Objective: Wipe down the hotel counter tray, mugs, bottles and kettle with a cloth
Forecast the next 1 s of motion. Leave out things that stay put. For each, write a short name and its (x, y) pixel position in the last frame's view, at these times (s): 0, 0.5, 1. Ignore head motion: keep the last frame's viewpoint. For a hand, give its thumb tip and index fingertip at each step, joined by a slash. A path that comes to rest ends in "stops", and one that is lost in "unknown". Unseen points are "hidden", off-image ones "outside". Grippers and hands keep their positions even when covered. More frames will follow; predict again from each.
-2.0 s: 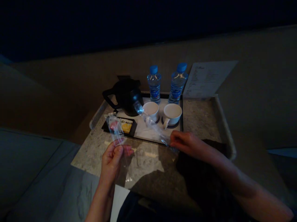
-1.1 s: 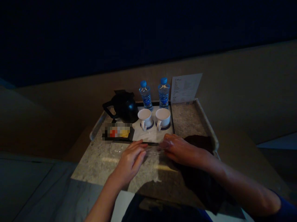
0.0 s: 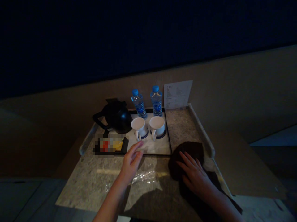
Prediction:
dark brown cloth: (189, 163) (186, 164) (203, 161)
white mug: (157, 126) (157, 125) (166, 143)
left hand: (142, 151)/(141, 142) (156, 131)/(155, 137) (158, 153)/(156, 163)
right hand: (186, 174)/(175, 163) (196, 163)/(196, 154) (220, 161)/(213, 148)

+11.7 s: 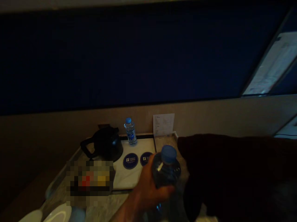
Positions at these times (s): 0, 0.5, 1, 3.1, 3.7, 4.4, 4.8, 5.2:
dark brown cloth: hidden (177, 196) (158, 200) (165, 148) (168, 167) (178, 188) (177, 187) (176, 189)
water bottle with blue cap: (165, 176) (159, 173) (152, 170) hidden (97, 197) (148, 131) stops

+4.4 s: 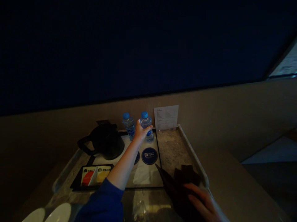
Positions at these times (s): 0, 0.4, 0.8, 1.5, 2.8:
dark brown cloth: (181, 188) (180, 187) (178, 190) (229, 180) outside
water bottle with blue cap: (129, 126) (129, 126) (129, 126) (158, 166) (139, 172)
left hand: (152, 126)/(144, 120) (153, 124)/(146, 117) (138, 132)/(123, 124) (161, 183)/(157, 159) (116, 164)/(135, 149)
right hand: (188, 194)/(184, 186) (185, 191)/(181, 184) (183, 192)/(179, 183) (221, 210)/(237, 186) (168, 201)/(153, 194)

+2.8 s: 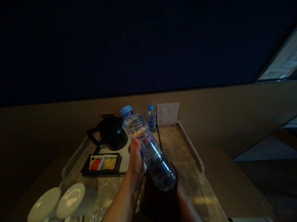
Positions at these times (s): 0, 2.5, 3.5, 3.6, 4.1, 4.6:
dark brown cloth: (160, 199) (159, 137) (181, 171) (182, 170) (176, 164) (158, 152)
water bottle with blue cap: (149, 150) hidden (137, 121) stops
right hand: (172, 176)/(157, 173) (131, 138)/(131, 132) (183, 169)/(179, 166) (185, 173)/(181, 168) (178, 162)/(174, 156) (150, 151)/(149, 149)

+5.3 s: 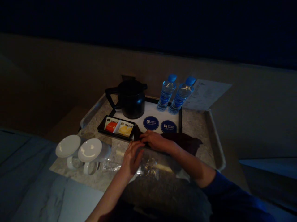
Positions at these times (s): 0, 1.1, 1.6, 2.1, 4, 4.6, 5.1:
dark brown cloth: (179, 142) hidden hidden (208, 188) (217, 185) (228, 183) hidden
white mug: (93, 154) (93, 154) (93, 154) (93, 154) hidden (223, 168) outside
left hand: (141, 150)/(144, 146) (141, 149)/(144, 149) (140, 153)/(143, 152) (70, 170)/(50, 164) unknown

